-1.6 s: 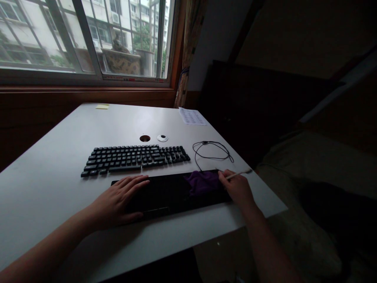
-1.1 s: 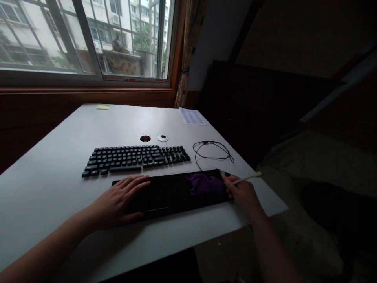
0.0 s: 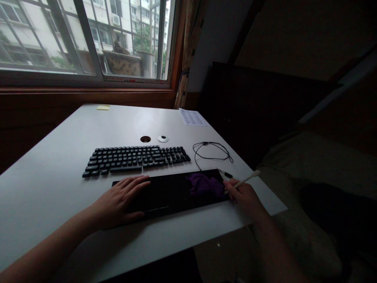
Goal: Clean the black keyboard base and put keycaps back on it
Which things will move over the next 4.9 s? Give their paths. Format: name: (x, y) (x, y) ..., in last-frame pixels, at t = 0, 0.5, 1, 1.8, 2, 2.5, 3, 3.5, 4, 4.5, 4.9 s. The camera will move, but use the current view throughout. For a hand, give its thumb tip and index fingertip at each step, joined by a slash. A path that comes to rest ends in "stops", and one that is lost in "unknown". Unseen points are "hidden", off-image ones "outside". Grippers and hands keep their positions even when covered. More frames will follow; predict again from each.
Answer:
pale toothbrush: (243, 182) (232, 173) (239, 178) (234, 178) (231, 178) (232, 179) (237, 183) (235, 182) (239, 185) (234, 184) (224, 180)
right hand: (223, 183)/(228, 195) (214, 171)/(217, 181) (219, 179)/(223, 190) (217, 181)/(223, 193) (215, 181)/(219, 192) (215, 181)/(220, 193) (220, 182)/(224, 194) (216, 182)/(221, 194) (218, 181)/(220, 193) (215, 183)/(219, 195) (208, 182)/(213, 193)

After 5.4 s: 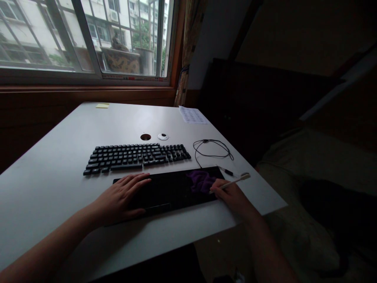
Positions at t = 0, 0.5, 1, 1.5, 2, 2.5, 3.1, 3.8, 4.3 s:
pale toothbrush: (233, 182) (224, 182) (210, 177) (214, 174) (213, 176) (212, 177) (216, 177) (215, 185) (213, 185)
right hand: (211, 187)/(213, 195) (206, 184)/(211, 195) (200, 181)/(207, 193) (202, 176)/(207, 189) (202, 180)/(209, 192) (201, 181)/(211, 193) (203, 180)/(210, 193) (198, 188)/(206, 201) (198, 187)/(205, 201)

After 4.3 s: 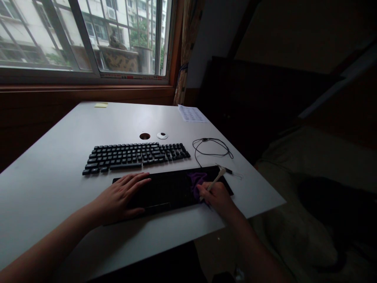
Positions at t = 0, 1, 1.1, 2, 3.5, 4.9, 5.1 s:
pale toothbrush: (213, 183) (240, 180) (243, 178) (229, 170) (219, 168) (222, 173) (223, 169)
purple cloth: (198, 184) (208, 187) (209, 188) (210, 187) (208, 182) stops
right hand: (198, 186)/(205, 199) (225, 180)/(227, 192) (226, 179)/(229, 191) (211, 170)/(212, 176) (205, 165)/(205, 171) (205, 168)/(204, 171) (206, 167)/(206, 173)

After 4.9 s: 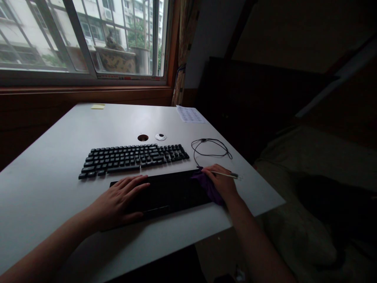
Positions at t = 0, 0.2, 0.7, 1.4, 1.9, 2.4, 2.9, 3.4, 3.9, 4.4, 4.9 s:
pale toothbrush: (221, 174) (221, 170) (223, 172) (212, 157) (201, 151) (213, 153) (194, 157) (217, 158) (204, 160) (221, 158) (228, 169)
right hand: (204, 169)/(203, 172) (205, 168)/(205, 174) (205, 170)/(205, 176) (199, 158)/(201, 167) (191, 155)/(195, 166) (203, 155)/(203, 163) (180, 167)/(182, 171) (202, 167)/(203, 169) (190, 170)/(190, 171) (203, 167)/(203, 168) (211, 173)/(209, 175)

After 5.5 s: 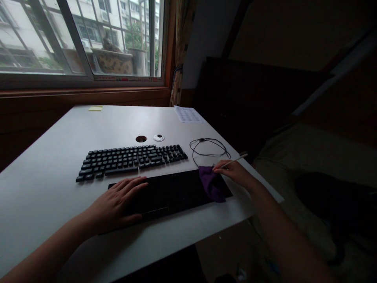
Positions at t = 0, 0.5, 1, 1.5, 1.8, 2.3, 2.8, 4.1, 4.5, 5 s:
pale toothbrush: (233, 161) (240, 161) (240, 163) (228, 161) (239, 161) (234, 162) (240, 162) (242, 168) (245, 173) (239, 168)
right hand: (215, 170)/(214, 171) (220, 169)/(220, 170) (219, 169)/(218, 171) (211, 171)/(210, 170) (220, 168)/(218, 169) (215, 170)/(214, 171) (220, 167)/(220, 169) (221, 169)/(221, 171) (225, 176)/(231, 185) (220, 168)/(224, 176)

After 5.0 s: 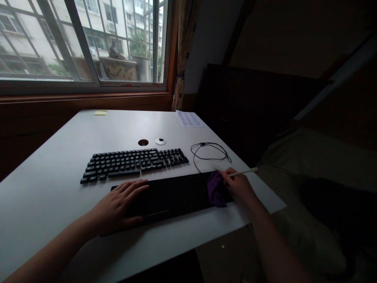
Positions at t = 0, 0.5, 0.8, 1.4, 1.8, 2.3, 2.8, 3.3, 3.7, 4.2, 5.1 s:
pale toothbrush: (240, 173) (251, 180) (235, 176) (214, 167) (223, 167) (216, 170) (222, 171) (219, 170) (218, 170) (217, 168) (212, 171)
purple cloth: (217, 189) (217, 189) (215, 190) (210, 189) (211, 189) (210, 189) (210, 188) (208, 188) (209, 187) (209, 188) (202, 187)
right hand: (221, 172)/(225, 181) (228, 180)/(234, 189) (215, 178)/(217, 183) (197, 179)/(197, 181) (205, 175)/(205, 179) (202, 179)/(202, 181) (203, 181)/(203, 180) (200, 180)/(201, 179) (203, 180)/(204, 181) (201, 177)/(202, 178) (195, 173)/(200, 183)

